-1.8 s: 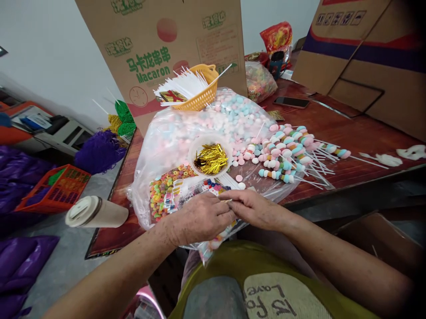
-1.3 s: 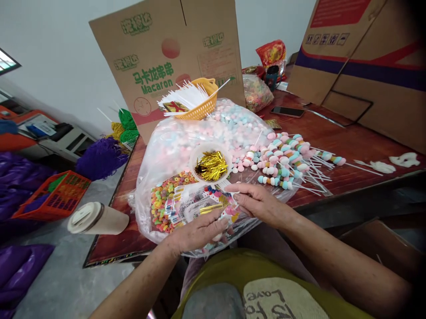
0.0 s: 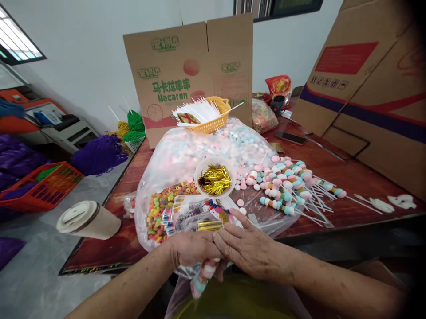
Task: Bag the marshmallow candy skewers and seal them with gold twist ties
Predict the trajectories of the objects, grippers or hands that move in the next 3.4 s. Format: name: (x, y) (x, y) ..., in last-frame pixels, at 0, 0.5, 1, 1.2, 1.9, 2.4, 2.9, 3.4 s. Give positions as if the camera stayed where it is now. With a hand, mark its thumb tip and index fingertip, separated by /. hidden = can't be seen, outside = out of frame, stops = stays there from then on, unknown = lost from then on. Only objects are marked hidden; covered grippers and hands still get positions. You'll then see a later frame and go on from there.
marshmallow skewer in clear wrapper: (205, 272) (199, 246) (194, 228) (192, 228) (195, 235) (202, 241) (208, 250) (209, 245)
gold twist tie: hidden hidden hidden (216, 179) (207, 196) (207, 217) (213, 223) (214, 219)
left hand: (235, 246)/(223, 260) (207, 229)/(214, 231) (200, 206)/(202, 214) (199, 204)/(201, 212) (200, 208)/(201, 213) (205, 218)/(209, 215) (211, 228)/(216, 237) (213, 227)/(216, 237)
right hand: (230, 251)/(215, 244) (223, 204)/(226, 216) (228, 178)/(227, 182) (221, 182)/(222, 187) (212, 190)/(214, 197) (205, 220)/(214, 231) (214, 226)/(219, 234) (214, 225)/(215, 227)

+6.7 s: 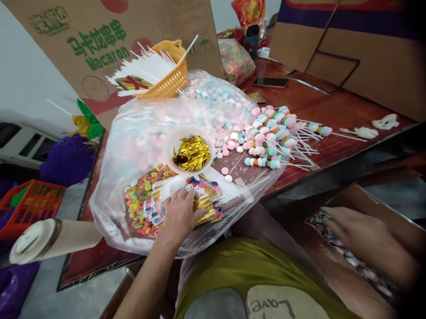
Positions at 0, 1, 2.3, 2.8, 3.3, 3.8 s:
clear printed candy wrapper: (193, 188) (199, 187) (205, 192) (217, 197) (218, 207) (229, 208)
blue and white marshmallow skewer: (262, 162) (262, 162) (247, 183) (239, 192) (235, 202) (229, 208)
left hand: (201, 210)/(194, 199) (205, 192)/(203, 195) (195, 198)/(201, 197) (208, 200)/(212, 201) (226, 227)/(219, 203) (239, 225)/(228, 212)

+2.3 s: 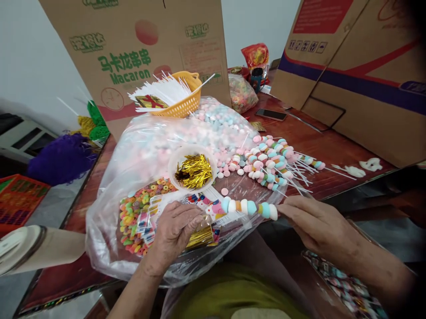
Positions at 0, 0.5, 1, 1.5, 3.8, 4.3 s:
clear printed candy wrapper: (208, 213) (219, 220) (218, 230) (229, 233) hidden (161, 235)
blue and white marshmallow skewer: (249, 208) (241, 217) (236, 227) (229, 232) hidden (164, 234)
left hand: (198, 218)/(203, 218) (210, 222)/(213, 224) (226, 254)/(219, 226) (238, 252)/(227, 236) (194, 242)/(197, 246) (169, 214)/(170, 218)
right hand: (295, 214)/(275, 211) (282, 218)/(263, 222) (279, 222)/(258, 223) (257, 241)/(242, 242) (205, 239)/(209, 252) (192, 179)/(193, 186)

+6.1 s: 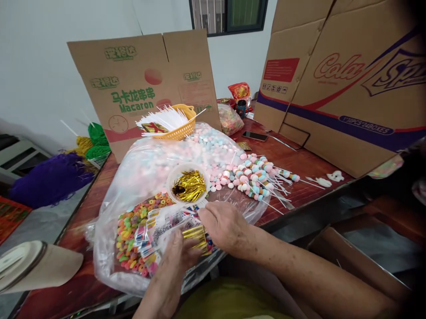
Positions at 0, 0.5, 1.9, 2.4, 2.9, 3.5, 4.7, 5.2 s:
clear printed candy wrapper: (186, 244) (195, 258) hidden hidden hidden hidden hidden hidden
blue and white marshmallow skewer: (186, 242) (195, 255) hidden hidden hidden hidden hidden hidden
gold twist tie: (192, 248) (194, 240) hidden hidden hidden hidden hidden hidden
clear printed candy wrapper: hidden hidden (181, 219) (194, 210) (196, 216) (196, 214) (197, 219) (200, 222)
left hand: (184, 225)/(191, 224) (161, 221)/(183, 228) (196, 213)/(194, 213) (194, 214)/(191, 203) (194, 210)/(195, 209) (188, 208)/(189, 220) (199, 222)/(195, 220) (203, 227)/(202, 229)
right hand: (198, 231)/(201, 235) (198, 244)/(198, 252) unknown

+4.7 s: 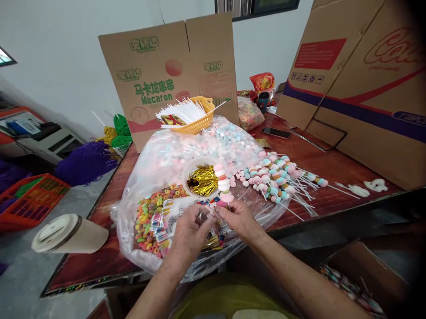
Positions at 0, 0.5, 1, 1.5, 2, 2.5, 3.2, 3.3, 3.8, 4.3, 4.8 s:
clear printed candy wrapper: (210, 215) (214, 218) (214, 213) (212, 212) (211, 207) (208, 211) (213, 209) (212, 208) (211, 204) (214, 207) (213, 212)
pink and white marshmallow skewer: (223, 183) (225, 188) (229, 184) (226, 183) (227, 178) (236, 194) (242, 194) (240, 195) (239, 197) (234, 205) (229, 207)
clear printed candy wrapper: hidden hidden (220, 241) (220, 241) (223, 239) (221, 254) stops
left hand: (213, 219)/(209, 215) (217, 224)/(215, 225) (212, 216)/(211, 222) (212, 213)/(209, 219) (209, 210)/(214, 213) (199, 211)/(204, 216) (206, 211)/(207, 222) (204, 209)/(206, 221) (203, 207)/(210, 214) (208, 209)/(210, 212) (219, 227)/(213, 204)
right hand: (215, 210)/(219, 215) (218, 211)/(224, 216) (223, 200)/(221, 207) (218, 198)/(224, 206) (217, 198)/(219, 201) (261, 199)/(252, 199) (268, 199)/(257, 191) (267, 199)/(256, 192) (269, 200)/(255, 192) (260, 206)/(246, 205) (252, 205)/(245, 210)

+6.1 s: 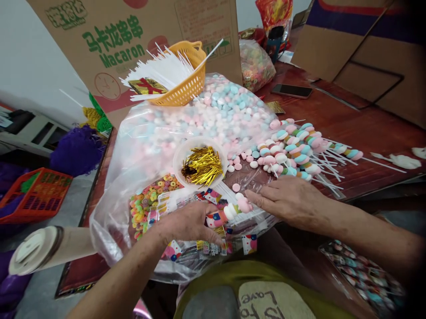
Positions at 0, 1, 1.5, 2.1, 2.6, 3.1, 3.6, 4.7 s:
clear printed candy wrapper: (213, 220) (224, 216) (219, 218) (231, 238) (202, 249) (216, 186) (201, 181) (207, 237)
pink and white marshmallow skewer: (231, 210) (229, 214) (226, 216) (237, 238) (219, 244) (256, 203) (237, 201) (223, 235)
clear printed candy wrapper: (229, 246) hidden hidden hidden (194, 301) (192, 287) (146, 194) (153, 202)
left hand: (226, 244)/(225, 232) (230, 226)/(222, 212) (227, 237)/(223, 227) (242, 252)/(235, 236) outside (193, 313)/(193, 318) (169, 187)/(169, 180) (209, 240)/(203, 229)
right hand: (263, 200)/(248, 198) (257, 214)/(245, 215) (254, 216)/(243, 213) (267, 245)/(247, 239) (256, 244)/(246, 241) (280, 229)/(272, 228) (260, 229)/(251, 228) (260, 239)/(246, 241)

